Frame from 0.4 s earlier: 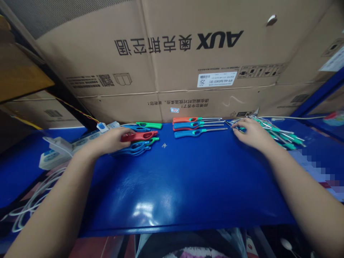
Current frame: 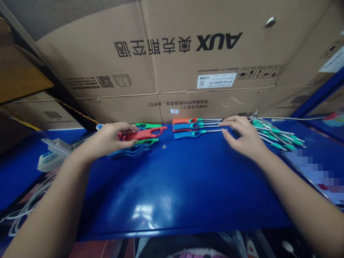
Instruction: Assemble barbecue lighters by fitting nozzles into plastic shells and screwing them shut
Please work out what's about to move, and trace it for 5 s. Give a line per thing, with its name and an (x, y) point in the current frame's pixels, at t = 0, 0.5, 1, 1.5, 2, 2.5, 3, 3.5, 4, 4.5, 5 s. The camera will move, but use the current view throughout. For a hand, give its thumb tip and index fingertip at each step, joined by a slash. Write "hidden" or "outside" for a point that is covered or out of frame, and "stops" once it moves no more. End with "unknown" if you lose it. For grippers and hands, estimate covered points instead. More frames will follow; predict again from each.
red lighter shell half: (142, 133) (186, 161) (194, 152) (190, 160) (186, 158) stops
red lighter shell half: (142, 137) (186, 165) (191, 163) (198, 177) (199, 178) (191, 174) stops
metal nozzle with teal tip and wires: hidden hidden hidden hidden hidden (246, 119) (202, 154) (197, 161) (196, 164) (196, 166) (200, 174)
left hand: (138, 141)/(139, 133) (181, 169)/(186, 158) (181, 167)/(184, 151) (185, 172)/(188, 162) (185, 182)/(186, 175) (177, 179)/(175, 174) (187, 167)/(186, 147) (182, 166)/(188, 162) (184, 168)/(189, 167) (185, 171)/(189, 170) (190, 182)/(196, 179)
right hand: (224, 130)/(219, 128) (201, 166)/(203, 166) (207, 148)/(210, 150) (208, 156)/(209, 157) (255, 142)/(252, 139) (245, 123)/(246, 123) (204, 157)/(202, 156) (197, 164)/(195, 161) (196, 167)/(194, 164) (198, 169)/(195, 168) (190, 181)/(204, 181)

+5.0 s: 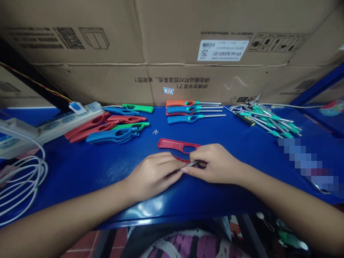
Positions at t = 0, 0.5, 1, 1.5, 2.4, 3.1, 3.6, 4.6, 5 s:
red lighter shell half: (184, 162) (188, 165) (182, 160) (181, 160) (179, 160) (178, 158) (178, 158) (177, 161) (178, 158)
metal nozzle with teal tip and wires: (195, 163) (208, 144) (209, 145) (208, 148) (204, 152) (204, 155) (204, 154) (203, 157) (203, 157)
left hand: (182, 171)/(190, 168) (176, 167)/(182, 153) (171, 167)/(176, 157) (171, 166)/(177, 157) (169, 164)/(174, 160) (166, 164)/(172, 160) (168, 165)/(173, 161) (171, 166)/(184, 157) (171, 166)/(187, 162)
right hand: (183, 171)/(198, 170) (199, 147)/(215, 149) (202, 148)/(215, 149) (202, 152)/(214, 152) (202, 151)/(210, 158) (204, 155)/(204, 157) (204, 153)/(207, 157) (197, 161)/(193, 159) (202, 166)/(198, 164)

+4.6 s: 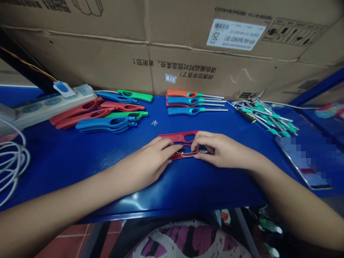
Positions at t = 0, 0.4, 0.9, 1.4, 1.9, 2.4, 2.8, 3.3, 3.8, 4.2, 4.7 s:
metal nozzle with teal tip and wires: (204, 151) (204, 151) (204, 150) (204, 151) (204, 152) (205, 151) (206, 151) (206, 150) (206, 151) (205, 151) (210, 147)
left hand: (171, 159)/(184, 151) (171, 159)/(188, 156) (168, 162)/(185, 156) (168, 160)/(184, 156) (168, 163)/(183, 156) (168, 161)/(186, 156) (170, 161)/(184, 157) (170, 161)/(185, 156) stops
right hand: (198, 156)/(193, 153) (203, 160)/(199, 158) (193, 156)/(195, 155) (193, 154)/(195, 153) (193, 155)/(193, 156) (194, 156)/(192, 156) (194, 156)/(189, 157) (194, 157)/(189, 159) (194, 158)/(189, 158) (193, 158)/(186, 156) (200, 144)/(195, 143)

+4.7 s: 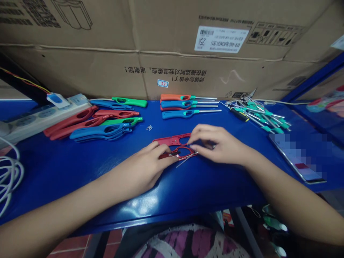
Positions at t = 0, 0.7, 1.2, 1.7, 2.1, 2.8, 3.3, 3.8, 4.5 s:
metal nozzle with teal tip and wires: (204, 149) (214, 154) stops
small teal plastic trigger: hidden hidden hidden hidden hidden hidden (249, 106) (249, 102) (214, 130)
right hand: (194, 147)/(189, 146) (248, 111)/(242, 109) (240, 112)/(234, 109) (240, 112)/(236, 109) (245, 113)/(242, 111) (240, 113)/(239, 110) (244, 110)/(243, 106) (243, 106)/(250, 107) (210, 127)/(219, 129)

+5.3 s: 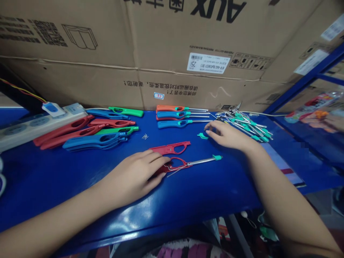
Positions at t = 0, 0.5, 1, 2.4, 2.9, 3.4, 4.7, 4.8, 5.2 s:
metal nozzle with teal tip and wires: (204, 161) (204, 161) hidden hidden (193, 164) (192, 163) hidden hidden hidden
small teal plastic trigger: (202, 135) (187, 148) (173, 165) stops
left hand: (163, 173)/(171, 163) (164, 171)/(171, 163) (165, 171)/(170, 166) (162, 176)/(174, 167) (160, 176)/(175, 166) (159, 176)/(174, 166) (165, 174)/(173, 170) stops
right hand: (206, 134)/(205, 133) (190, 151)/(192, 151) (181, 165)/(181, 166) (182, 159)/(182, 158) (190, 167)/(193, 166) (186, 165)/(192, 165) (182, 170)/(187, 173) (181, 171)/(187, 171) (180, 169)/(182, 169)

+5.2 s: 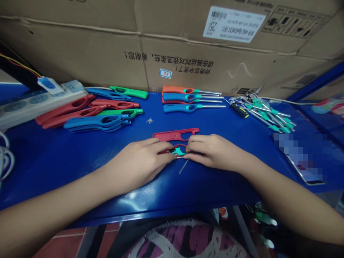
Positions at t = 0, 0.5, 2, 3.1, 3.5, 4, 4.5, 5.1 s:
small white plastic valve part: hidden hidden hidden hidden hidden (255, 93) (246, 82) (162, 144)
left hand: (171, 161)/(179, 157) (169, 164)/(178, 159) (168, 163)/(178, 159) (164, 162)/(178, 156) (168, 158)/(180, 154) (165, 158)/(178, 155) (168, 153)/(173, 145) (167, 141)/(169, 146)
right hand: (186, 157)/(189, 156) (187, 159)/(189, 157) (188, 155)/(188, 158) (199, 137)/(193, 131) (259, 104)/(256, 97) (246, 99)/(252, 96) (244, 91)/(246, 90) (181, 166)/(177, 159)

